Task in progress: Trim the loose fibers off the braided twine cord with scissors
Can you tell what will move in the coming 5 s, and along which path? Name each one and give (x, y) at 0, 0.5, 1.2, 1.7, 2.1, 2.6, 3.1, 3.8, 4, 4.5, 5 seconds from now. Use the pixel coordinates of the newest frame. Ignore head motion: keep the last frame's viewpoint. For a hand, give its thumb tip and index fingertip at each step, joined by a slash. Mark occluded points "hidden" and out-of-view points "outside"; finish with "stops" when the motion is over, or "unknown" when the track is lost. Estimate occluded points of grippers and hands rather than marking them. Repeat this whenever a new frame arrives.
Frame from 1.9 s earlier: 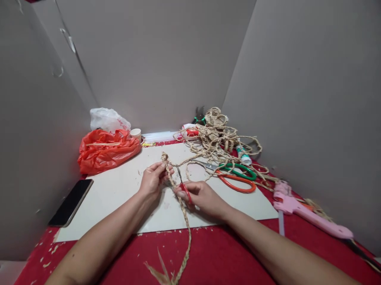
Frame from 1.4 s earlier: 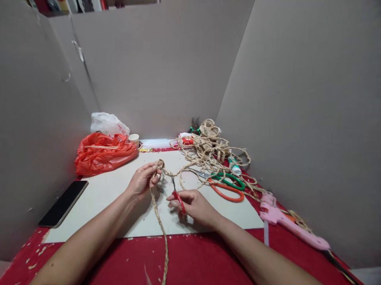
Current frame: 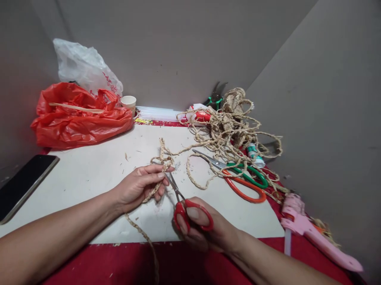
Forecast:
small red-handled scissors: (182, 202) (180, 198) (182, 196) (183, 193) (185, 197) (182, 198) (181, 197) (178, 196) (179, 196) (193, 175) (212, 161)
braided twine cord: (163, 176) (164, 175) (164, 173) (165, 172) (163, 169) (164, 171) (164, 172) (164, 172) (164, 175) (170, 180) (177, 179)
left hand: (167, 177)/(172, 172) (168, 180)/(172, 174) (167, 178)/(167, 178) (170, 182)/(167, 177) (167, 178)/(165, 172) (167, 180)/(165, 174) (169, 183)/(166, 178) (169, 183)/(166, 179) (169, 183)/(166, 180) (172, 186)/(171, 182) (175, 187)/(178, 195)
right hand: (188, 207)/(184, 232) (189, 198)/(184, 226) (191, 196)/(185, 222) (190, 194)/(194, 218) (191, 198)/(199, 224) (189, 200)/(191, 225) (184, 201)/(189, 225) (178, 202)/(183, 222) (178, 201)/(189, 219) (189, 181)/(181, 192) (206, 164)/(194, 166)

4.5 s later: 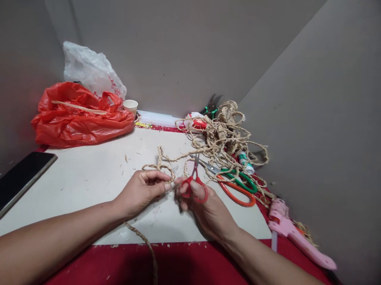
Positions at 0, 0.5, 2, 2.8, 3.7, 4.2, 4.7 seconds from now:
small red-handled scissors: (194, 177) (212, 164) (188, 196) (190, 193) (184, 196) (185, 195) (183, 197)
braided twine cord: (172, 181) (179, 180) (167, 171) (167, 173) (165, 171) (166, 173) (166, 175)
left hand: (174, 187)/(172, 183) (177, 187)/(179, 195) (171, 181)/(166, 178) (170, 180)/(168, 177) (169, 178)/(166, 176) (169, 179)/(165, 177) (172, 183)/(169, 181)
right hand: (191, 182)/(182, 193) (207, 166)/(195, 168) (191, 201)/(194, 222) (194, 194)/(203, 219) (191, 194)/(192, 223) (189, 196)/(197, 222) (190, 194)/(191, 226)

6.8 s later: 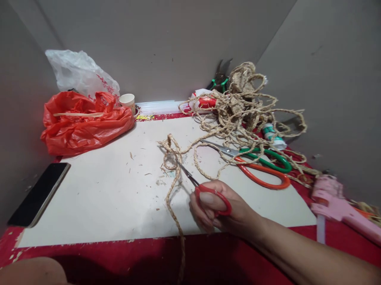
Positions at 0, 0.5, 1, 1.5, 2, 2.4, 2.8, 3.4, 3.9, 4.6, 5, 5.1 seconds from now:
small red-handled scissors: (198, 187) (206, 184) (202, 189) (195, 180) (193, 180) (194, 182) (195, 187) (192, 178) (195, 180) (207, 167) (194, 181) (208, 168)
braided twine cord: (177, 170) (177, 170) (172, 164) (169, 163) (174, 164) (174, 167) (173, 166) (173, 164) (173, 163) (186, 181) (180, 177) (171, 166)
right hand: (201, 195)/(212, 220) (209, 190)/(219, 217) (209, 196)/(216, 223) (198, 189)/(209, 193) (199, 189)/(204, 185) (199, 190)/(207, 189) (202, 192)/(214, 201) (198, 187)/(204, 185) (197, 184)/(209, 194) (207, 178)/(189, 187) (189, 197)/(183, 201) (200, 180)/(190, 186)

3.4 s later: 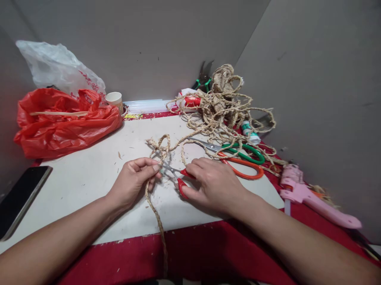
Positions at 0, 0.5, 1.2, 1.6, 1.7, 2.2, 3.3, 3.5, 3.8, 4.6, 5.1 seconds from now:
small red-handled scissors: (179, 175) (181, 176) (191, 163) (179, 177) (192, 163) (173, 140) (308, 8) (232, 48) (195, 91) (170, 181) (175, 174)
braided twine cord: (160, 162) (160, 161) (173, 178) (167, 174) (158, 164) (148, 155) (154, 153) (153, 155) (149, 155) (155, 159) (155, 159)
left hand: (162, 166)/(161, 167) (162, 167)/(160, 170) (175, 183)/(176, 177) (171, 173)/(177, 181) (159, 162)/(167, 164) unknown
right hand: (185, 183)/(190, 180) (183, 180)/(195, 189) (190, 173)/(175, 183) (174, 193)/(170, 198) (184, 175)/(176, 182) (165, 148)/(164, 155) (301, 0)/(263, 50) (233, 45)/(228, 67) (184, 95)/(182, 112) (168, 181)/(168, 208) (168, 185)/(187, 188)

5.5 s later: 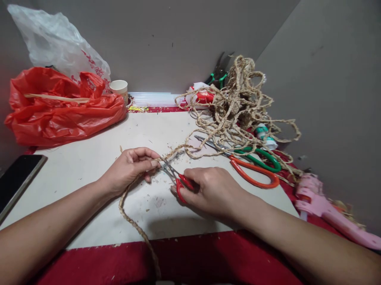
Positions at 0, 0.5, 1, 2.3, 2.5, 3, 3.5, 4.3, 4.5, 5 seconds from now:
small red-handled scissors: (177, 178) (177, 181) (178, 183) (176, 186) (176, 184) (179, 183) (178, 181) (189, 172) (183, 175) (179, 178)
braided twine cord: (162, 160) (162, 163) (162, 165) (161, 159) (161, 158) (161, 158) (164, 162) (155, 151) (150, 150) (160, 156)
left hand: (162, 164)/(160, 162) (162, 168)/(161, 164) (160, 169)/(160, 166) (162, 166)/(160, 157) (163, 164)/(160, 155) (163, 165)/(159, 156) (166, 167)/(161, 151) (157, 155)/(154, 152) (150, 151)/(149, 153) (155, 157)/(158, 156)
right hand: (180, 186)/(193, 191) (181, 189)/(194, 192) (183, 190)/(199, 197) (177, 183)/(182, 215) (178, 184)/(186, 212) (181, 182)/(190, 209) (184, 177)/(191, 207) (189, 177)/(196, 203) (182, 178)/(190, 203) (184, 178)/(187, 205)

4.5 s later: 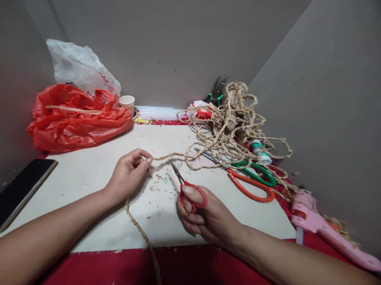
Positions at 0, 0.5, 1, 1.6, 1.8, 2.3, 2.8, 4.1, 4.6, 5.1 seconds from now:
braided twine cord: (155, 159) (163, 165) (162, 166) (163, 166) (164, 167) (164, 170) (164, 171) (157, 163) (161, 165) (163, 171)
left hand: (155, 160)/(154, 162) (159, 166)/(161, 165) (162, 172)/(161, 174) (161, 171)/(163, 170) (161, 173)/(162, 170) (163, 176)/(164, 170) (163, 176)/(164, 170) (156, 161)/(156, 174) (160, 163)/(159, 173) (163, 170)/(161, 180)
right hand: (183, 186)/(190, 210) (185, 186)/(187, 212) (193, 189)/(190, 216) (190, 184)/(191, 214) (190, 182)/(193, 213) (189, 182)/(194, 217) (192, 184)/(203, 213) (185, 187)/(197, 206) (178, 195)/(199, 198) (184, 198)/(198, 203)

